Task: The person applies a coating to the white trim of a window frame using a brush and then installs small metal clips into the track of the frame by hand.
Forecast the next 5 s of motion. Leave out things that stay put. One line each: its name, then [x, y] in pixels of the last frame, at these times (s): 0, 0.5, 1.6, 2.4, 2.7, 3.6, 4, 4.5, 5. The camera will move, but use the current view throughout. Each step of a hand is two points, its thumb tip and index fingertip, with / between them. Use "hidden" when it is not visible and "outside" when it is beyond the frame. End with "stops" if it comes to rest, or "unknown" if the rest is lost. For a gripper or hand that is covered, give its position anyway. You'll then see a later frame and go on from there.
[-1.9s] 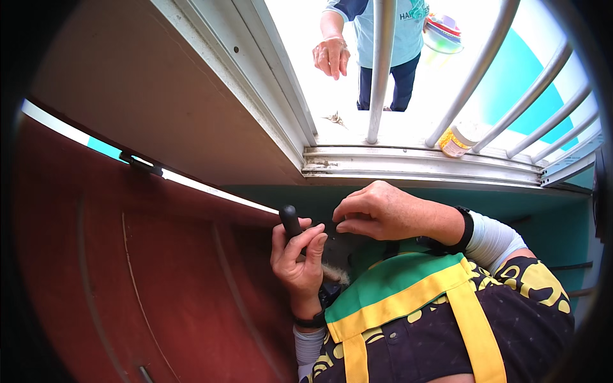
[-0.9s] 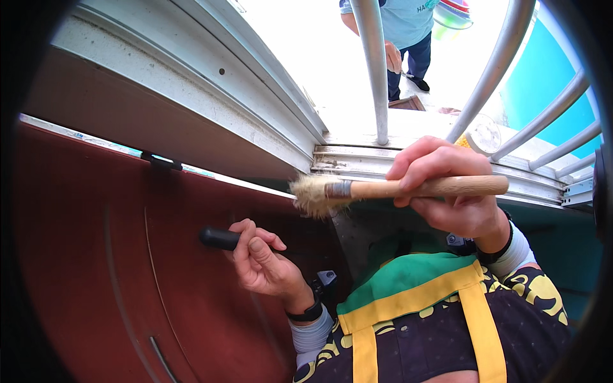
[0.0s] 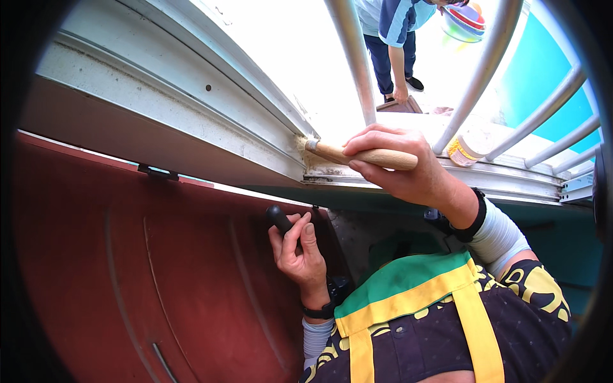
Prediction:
wooden-handled paintbrush: [347, 155] [339, 171] [369, 218] [343, 164] [370, 182] [346, 227] [312, 244] [302, 243] [293, 243]
black-handled screwdriver: [285, 226] [286, 223] [285, 253] [286, 238] [282, 240] [276, 246] [282, 243] [274, 246] [266, 244]
left hand: [309, 223]/[305, 215] [310, 221]/[307, 213] [348, 259]/[301, 232] [333, 242]/[305, 225] [328, 241]/[301, 225] [342, 245]/[294, 224] [316, 242]/[304, 233] [308, 243]/[294, 236] [298, 244]/[286, 239]
right hand: [356, 166]/[351, 154] [348, 180]/[344, 171] [383, 241]/[374, 225] [354, 176]/[351, 168] [380, 197]/[378, 185] [363, 246]/[343, 230] [342, 180]/[320, 172] [326, 169]/[310, 172] [324, 171]/[314, 174]

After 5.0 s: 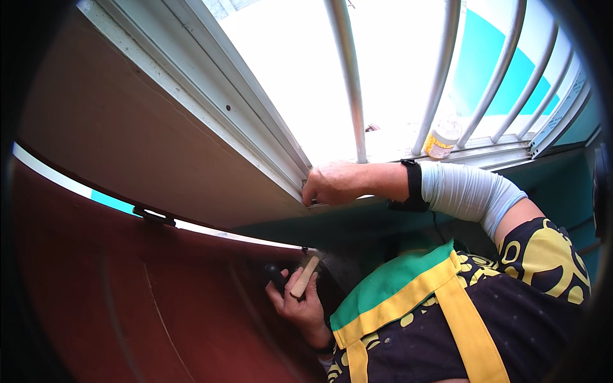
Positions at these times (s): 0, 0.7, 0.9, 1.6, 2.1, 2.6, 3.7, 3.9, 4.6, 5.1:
wooden-handled paintbrush: [306, 274] [310, 276] [312, 272] [384, 233] [438, 212] [476, 203] [489, 184] [489, 184] [490, 190] [491, 191]
black-handled screwdriver: [279, 281] [285, 287] [286, 279] [352, 233] [412, 225] [457, 200] [470, 177] [471, 176] [473, 182] [472, 183]
left hand: [311, 274]/[299, 271] [315, 281]/[303, 276] [319, 272]/[303, 270] [379, 236]/[369, 227] [423, 237]/[418, 219] [364, 214]/[352, 214] [315, 199]/[308, 214] [319, 196]/[312, 209] [318, 195]/[309, 191] [317, 196]/[310, 199]
right hand: [322, 199]/[311, 204] [313, 200]/[312, 203] [321, 214]/[309, 208] [366, 249]/[345, 209] [420, 233]/[400, 215] [451, 213]/[452, 193] [466, 184]/[466, 174] [467, 183]/[465, 173] [466, 191]/[468, 174] [466, 191]/[468, 175]

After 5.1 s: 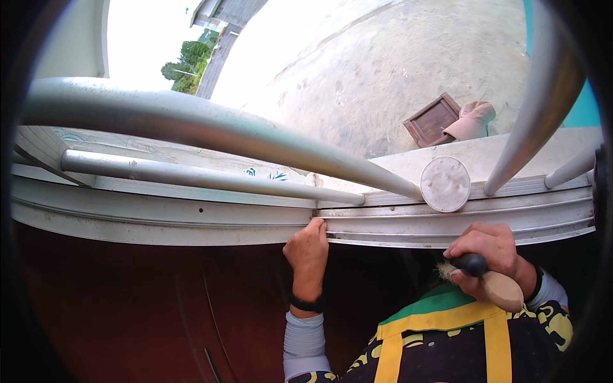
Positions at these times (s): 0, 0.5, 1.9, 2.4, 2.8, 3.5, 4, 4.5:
wooden-handled paintbrush: [485, 283] [488, 281] [480, 285] [484, 284] [482, 285] [476, 279] [474, 273] [480, 273]
left hand: [322, 223]/[320, 224] [305, 223]/[307, 218] [321, 226]/[318, 228] [317, 241]/[311, 245] [306, 253]/[304, 251] [328, 226]/[318, 229] [329, 225]/[324, 225] [314, 254]/[312, 247]

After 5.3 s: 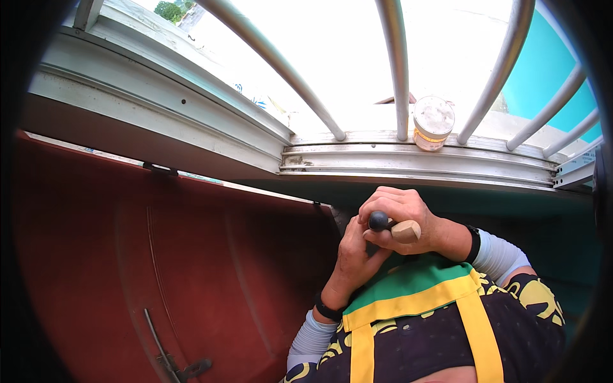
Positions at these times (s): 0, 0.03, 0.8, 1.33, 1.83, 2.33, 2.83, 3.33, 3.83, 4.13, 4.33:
wooden-handled paintbrush: [399, 231] [394, 232] [369, 241] [340, 140] [297, 132] [296, 157] [289, 156] [298, 154] [290, 136] [292, 144] [286, 146]
black-handled screwdriver: [377, 222] [372, 224] [340, 241] [312, 267] [304, 274] [305, 271] [305, 277] [309, 282] [312, 285] [322, 280] [326, 278]
left hand: [388, 242]/[382, 223] [385, 244]/[378, 225] [353, 253]/[342, 246] [314, 272]/[319, 272] [309, 280]/[313, 281] [310, 277]/[310, 278] [310, 283]/[308, 285] [314, 289]/[311, 289] [319, 292]/[313, 293] [328, 287]/[321, 287] [332, 284]/[324, 285]
right hand: [366, 235]/[372, 220] [360, 237]/[366, 222] [352, 259]/[353, 246] [327, 158]/[332, 147] [282, 142]/[279, 136] [289, 167]/[286, 163] [276, 164]/[273, 154] [291, 158]/[290, 157] [289, 132]/[288, 129] [282, 157]/[282, 151] [280, 162]/[283, 158]

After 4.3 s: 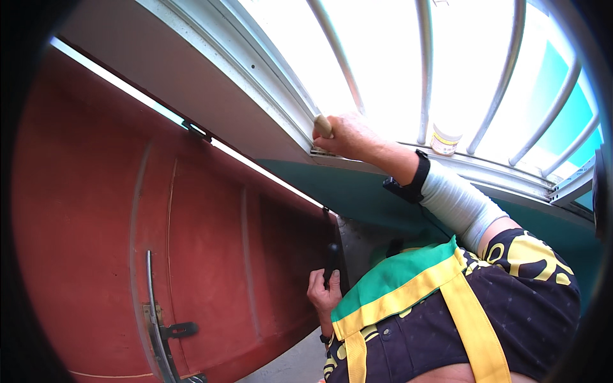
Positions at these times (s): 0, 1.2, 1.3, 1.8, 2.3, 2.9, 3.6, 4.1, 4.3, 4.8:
wooden-handled paintbrush: [323, 129] [325, 128] [319, 133] [315, 134] [325, 229] [343, 244] [346, 244] [323, 263] [329, 264] [334, 262]
black-handled screwdriver: [331, 264] [340, 274] [342, 269] [341, 267] [302, 269] [342, 225] [376, 219] [397, 158] [399, 159] [386, 161]
left hand: [337, 270]/[328, 272] [349, 275]/[339, 278] [351, 271]/[341, 273] [351, 267]/[342, 270] [327, 265]/[306, 265] [353, 244]/[334, 236] [345, 247]/[333, 237] [331, 265]/[317, 264] [337, 268]/[323, 267] [342, 265]/[328, 264]
right hand: [315, 142]/[317, 140] [320, 142]/[321, 142] [321, 142]/[321, 142] [311, 141]/[312, 142] [319, 242]/[325, 232] [354, 227]/[336, 206] [383, 225]/[372, 220] [412, 163]/[405, 153] [413, 165]/[407, 156] [397, 165]/[394, 161]

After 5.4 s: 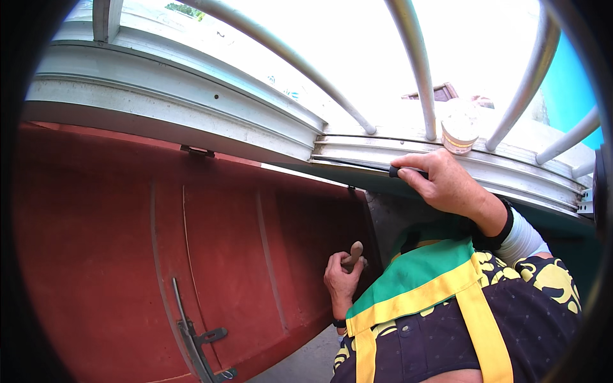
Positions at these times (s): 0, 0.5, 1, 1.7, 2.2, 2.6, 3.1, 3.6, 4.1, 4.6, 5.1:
wooden-handled paintbrush: [355, 255] [354, 258] [355, 256] [357, 256] [355, 259] [359, 255] [360, 255] [360, 264] [362, 263] [356, 261] [384, 285]
black-handled screwdriver: [391, 170] [392, 171] [403, 166] [402, 168] [395, 170] [391, 170] [409, 197] [388, 167] [391, 167] [403, 202] [399, 256]
left hand: [361, 259]/[348, 256] [360, 261]/[347, 258] [361, 260]/[348, 258] [362, 260]/[350, 258] [361, 263]/[348, 261] [365, 259]/[352, 256] [367, 258]/[356, 254] [367, 264]/[356, 260] [369, 262]/[359, 258] [363, 261]/[355, 256] [388, 280]/[378, 269]
right hand: [405, 173]/[398, 166] [406, 171]/[398, 166] [417, 170]/[410, 162] [416, 170]/[409, 164] [409, 174]/[404, 167] [405, 172]/[397, 163] [426, 201]/[415, 192] [401, 170]/[396, 164] [403, 170]/[396, 163] [417, 212]/[408, 203] [412, 256]/[407, 251]

